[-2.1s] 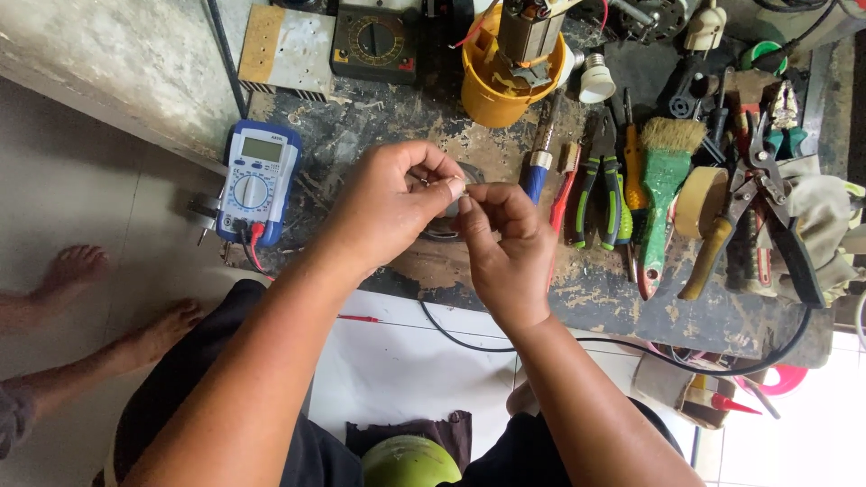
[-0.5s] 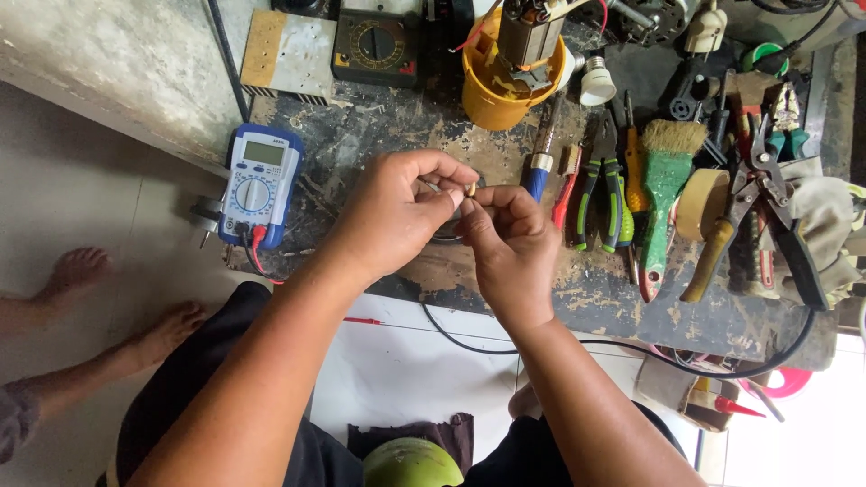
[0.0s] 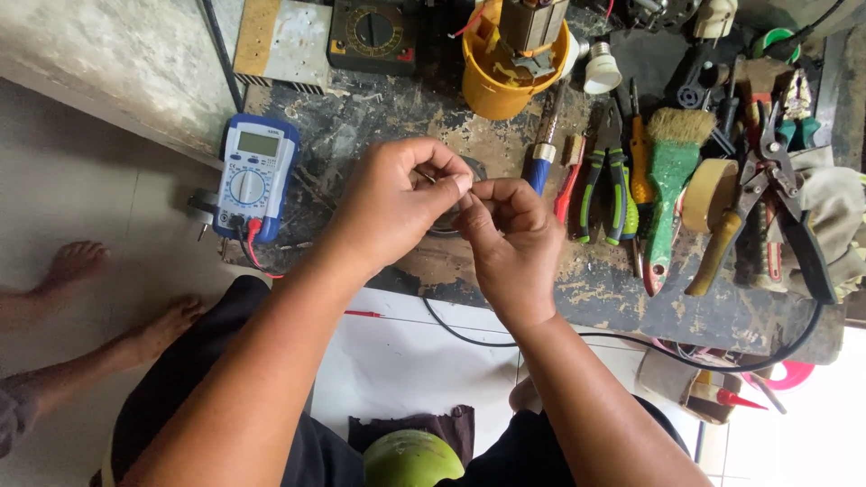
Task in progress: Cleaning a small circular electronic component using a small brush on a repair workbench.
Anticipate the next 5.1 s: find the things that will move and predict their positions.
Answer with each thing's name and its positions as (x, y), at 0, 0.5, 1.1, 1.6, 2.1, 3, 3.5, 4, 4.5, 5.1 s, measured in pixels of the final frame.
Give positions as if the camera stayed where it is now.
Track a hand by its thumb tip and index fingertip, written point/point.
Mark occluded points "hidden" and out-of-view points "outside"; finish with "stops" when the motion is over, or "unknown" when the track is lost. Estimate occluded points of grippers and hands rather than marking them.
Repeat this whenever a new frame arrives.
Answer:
small wire-lead component with pale yellow sleeve: (468, 191) (467, 190) (454, 168) (461, 161) (451, 158) (447, 138) (448, 140) (449, 147) (441, 150) (442, 154)
left hand: (462, 184)/(472, 179) (464, 181)/(471, 172) (448, 156)/(452, 159) (454, 146)/(456, 151) (452, 145)/(452, 145) (450, 120)/(449, 124) (454, 120)/(450, 125) (454, 128)/(447, 131) (446, 132)/(443, 133) (447, 142)/(451, 136)
right hand: (462, 196)/(466, 193) (462, 196)/(467, 188) (461, 194)/(465, 184) (464, 192)/(469, 174) (454, 180)/(457, 173) (453, 201)/(456, 169) (456, 202)/(455, 166) (456, 203)/(453, 168) (447, 206)/(443, 171) (452, 207)/(446, 171)

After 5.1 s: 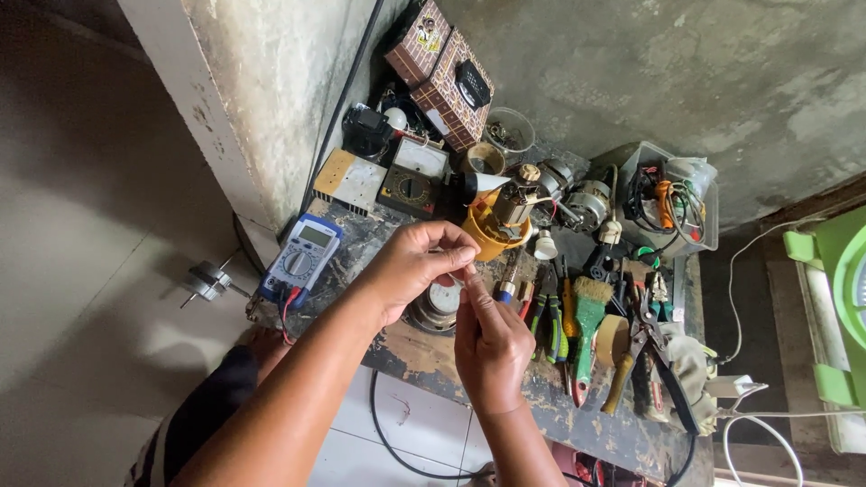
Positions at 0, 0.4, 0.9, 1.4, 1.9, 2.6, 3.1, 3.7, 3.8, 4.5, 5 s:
left hand: (474, 257)/(476, 254) (474, 254)/(476, 252) (475, 258)/(478, 255) (469, 258)/(468, 253) (462, 259)/(458, 256) (456, 258)/(448, 256) (455, 261)/(451, 260) (456, 249)/(453, 250) (459, 253)/(458, 253) (483, 266)/(480, 264) (487, 261)/(484, 260)
right hand: (467, 295)/(471, 272) (467, 295)/(472, 271) (468, 297)/(471, 273) (464, 300)/(466, 277) (462, 305)/(462, 280) (458, 304)/(457, 282) (456, 305)/(455, 280) (459, 305)/(461, 282) (465, 297)/(466, 278) (476, 279)/(474, 279) (483, 279)/(481, 279)

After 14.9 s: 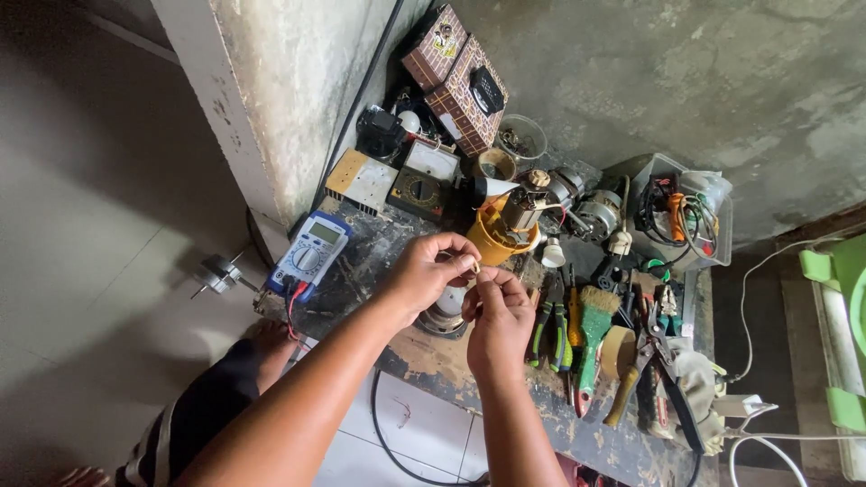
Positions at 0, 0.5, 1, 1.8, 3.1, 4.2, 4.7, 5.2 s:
left hand: (474, 258)/(478, 254) (476, 260)/(478, 255) (476, 263)/(482, 252) (491, 273)/(490, 265) (484, 268)/(484, 264) (476, 266)/(472, 262) stops

